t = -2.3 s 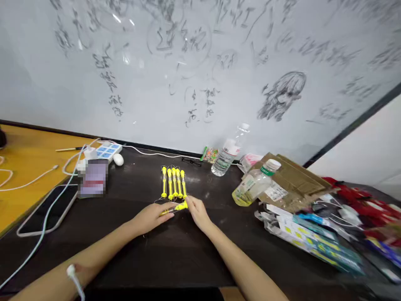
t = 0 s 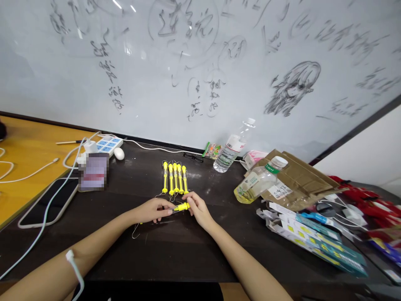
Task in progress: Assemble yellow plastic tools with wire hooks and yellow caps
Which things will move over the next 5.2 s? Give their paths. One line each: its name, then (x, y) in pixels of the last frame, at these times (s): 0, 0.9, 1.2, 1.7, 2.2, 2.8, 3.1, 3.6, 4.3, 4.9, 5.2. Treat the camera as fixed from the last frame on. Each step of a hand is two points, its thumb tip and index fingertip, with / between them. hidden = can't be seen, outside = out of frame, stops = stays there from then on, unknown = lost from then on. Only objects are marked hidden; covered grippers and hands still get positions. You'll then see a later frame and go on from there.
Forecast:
yellow spring scale body with hook: (162, 214) (162, 214) (163, 215) (162, 213) (163, 213) (163, 213) (162, 213) (162, 214) (154, 212) (157, 220) (159, 224)
small round yellow cap: (189, 206) (190, 205) (188, 206) (187, 205) (187, 204) (187, 205) (189, 201) hidden hidden (198, 199) (198, 199)
flanged yellow end cap: (183, 207) (183, 207) (183, 207) (182, 206) (182, 205) (182, 206) (182, 203) (182, 204) (171, 194) (177, 203) (178, 203)
clear plastic tube: (173, 211) (174, 210) (174, 211) (174, 209) (174, 209) (174, 209) (174, 208) (173, 209) (157, 210) (160, 218) (161, 221)
left hand: (174, 212)/(177, 210) (174, 212)/(178, 210) (173, 213)/(178, 210) (173, 212)/(176, 209) (173, 212)/(177, 209) (174, 212)/(177, 209) (174, 211)/(176, 209) (173, 210)/(176, 208) (171, 199)/(171, 203) (176, 206)/(174, 213) (180, 210)/(177, 211)
right hand: (188, 198)/(183, 200) (189, 199)/(185, 199) (187, 201)/(185, 199) (188, 200)/(186, 197) (187, 201)/(186, 198) (187, 199)/(184, 200) (187, 202)/(186, 197) (198, 190)/(200, 194) (196, 195)/(194, 189) (180, 210)/(179, 214) (180, 208)/(182, 216)

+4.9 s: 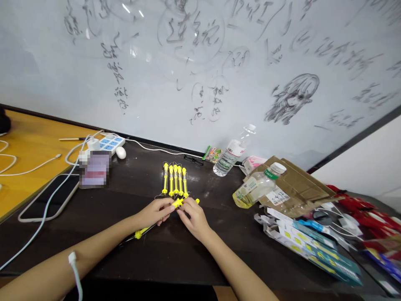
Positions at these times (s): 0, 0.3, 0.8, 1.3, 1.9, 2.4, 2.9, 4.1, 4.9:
yellow spring scale body with hook: (157, 220) (158, 224) (158, 223) (158, 222) (158, 223) (157, 223) (158, 225) stops
metal wire loop: hidden hidden hidden hidden (184, 212) (184, 204) (187, 212) (185, 209) hidden
clear plastic tube: (159, 217) (160, 221) (160, 221) (160, 220) (160, 221) (159, 221) (160, 223) stops
left hand: (176, 207)/(174, 214) (180, 211)/(176, 212) (179, 208)/(176, 213) (178, 206)/(175, 213) (177, 202)/(177, 211) (174, 198)/(174, 214) (178, 203)/(176, 216) stops
right hand: (180, 210)/(179, 215) (180, 209)/(181, 217) (179, 208)/(179, 214) (179, 209)/(179, 214) (179, 211)/(180, 216) (182, 206)/(181, 205) (178, 206)/(179, 212) (177, 208)/(182, 211) (181, 209)/(180, 217)

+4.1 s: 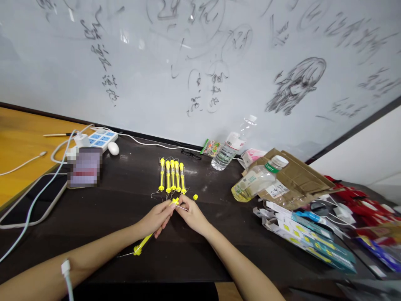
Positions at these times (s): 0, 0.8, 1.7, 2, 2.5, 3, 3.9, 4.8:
yellow spring scale body with hook: (155, 228) (156, 228) (157, 231) (156, 231) (151, 218) (154, 217) (154, 212) (154, 204)
flanged yellow end cap: (175, 201) (176, 202) (173, 201) (173, 201) (165, 190) (171, 194) (173, 194) (173, 189)
metal wire loop: (182, 207) hidden (179, 205) (180, 205) (178, 206) (176, 209) (170, 215) (170, 215)
clear plastic tube: (157, 226) (158, 226) (158, 229) (157, 229) (151, 216) (155, 215) (156, 210) (157, 202)
left hand: (177, 204)/(171, 215) (176, 202)/(174, 214) (176, 203)/(173, 214) (177, 206)/(173, 215) (166, 192)/(165, 200) (170, 197)/(171, 201) (171, 200)/(174, 196) (171, 193)/(170, 198)
right hand: (174, 206)/(180, 209) (178, 208)/(177, 216) (173, 206)/(173, 208) (175, 207)/(174, 209) (178, 206)/(172, 204) (180, 208)/(173, 201) (180, 204)/(176, 199) (180, 194)/(175, 186)

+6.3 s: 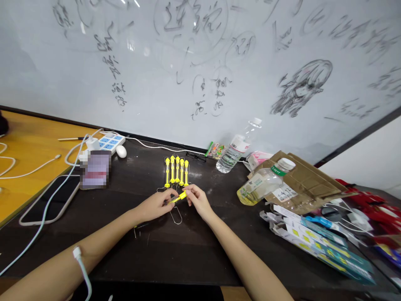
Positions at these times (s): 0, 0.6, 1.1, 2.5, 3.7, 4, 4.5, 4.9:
yellow spring scale body with hook: (163, 209) (162, 208) (162, 209) (167, 208) (161, 206) (160, 206) (174, 205) (186, 196)
flanged yellow end cap: (183, 196) (193, 187) (206, 195) hidden hidden (203, 198) stops
clear plastic tube: (168, 204) (168, 203) (170, 202) (170, 204) (167, 202) (160, 204) (174, 202) (191, 190)
short yellow plastic stem: (176, 200) (177, 198) (178, 197) (178, 202) (176, 196) (174, 187) (183, 186) (203, 178)
left hand: (174, 204)/(179, 198) (175, 202)/(180, 197) (175, 202)/(181, 197) (175, 207)/(183, 199) (171, 197)/(180, 194) (172, 190)/(175, 184) (179, 195)/(180, 181) (182, 202)/(185, 200)
right hand: (186, 190)/(184, 191) (197, 184)/(196, 183) (201, 195)/(204, 197) (185, 201)/(183, 200) (199, 195)/(199, 196) (192, 193)/(192, 195) (171, 209)/(169, 205) (188, 191)/(187, 193)

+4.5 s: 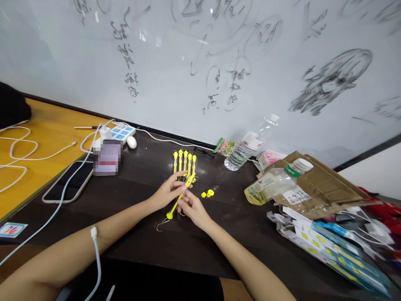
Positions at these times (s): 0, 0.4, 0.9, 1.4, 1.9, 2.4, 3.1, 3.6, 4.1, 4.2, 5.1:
yellow spring scale body with hook: (181, 196) (193, 189) (193, 188) (193, 189) (190, 189) (183, 190) (180, 187) (180, 188) (180, 192) (180, 193) (178, 196)
clear plastic tube: (183, 193) (200, 183) (202, 183) (202, 184) (216, 176) (221, 177) (200, 165) (200, 171) stops
short yellow plastic stem: (190, 179) (211, 173) (214, 179) (213, 178) (212, 178) (197, 183) (197, 180) (196, 181) (200, 188) (199, 192) (197, 198)
left hand: (186, 188)/(188, 174) (189, 195)/(191, 193) (188, 189)/(191, 192) (188, 191)/(190, 195) (188, 189)/(188, 195) (186, 188)/(185, 192) (183, 185)/(183, 189) (182, 186)/(183, 189) (183, 189)/(181, 194) (184, 191)/(181, 195) (187, 196)/(190, 195)
right hand: (178, 200)/(176, 197) (196, 185)/(194, 186) (197, 185)/(195, 189) (195, 187)/(193, 188) (207, 180)/(204, 181) (222, 169)/(220, 172) (198, 171)/(200, 166) (205, 168)/(204, 168) (196, 189)/(192, 192) (194, 191)/(192, 195) (193, 194)/(194, 201)

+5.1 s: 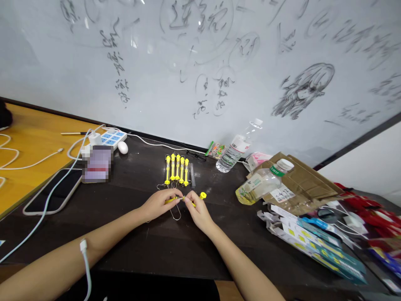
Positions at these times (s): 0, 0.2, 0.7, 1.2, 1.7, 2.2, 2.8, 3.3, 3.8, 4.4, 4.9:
short yellow plastic stem: (190, 201) (185, 201) (185, 203) (183, 203) (182, 204) (182, 205) (184, 205) (186, 205) (200, 198) (196, 197) (195, 197)
left hand: (179, 200)/(183, 198) (178, 202)/(184, 200) (177, 203)/(183, 203) (181, 206)/(179, 203) (179, 205)/(178, 204) (178, 204)/(177, 207) (180, 205)/(178, 208) (180, 205)/(180, 207) (179, 204)/(178, 207) (179, 203)/(181, 205) (172, 190)/(175, 191)
right hand: (186, 198)/(187, 205) (185, 197)/(188, 205) (184, 198)/(188, 206) (183, 199)/(186, 206) (182, 201)/(184, 208) (181, 200)/(185, 208) (183, 199)/(184, 208) (183, 199)/(187, 208) (196, 190)/(199, 203) (195, 191)/(192, 195) (197, 196)/(194, 198)

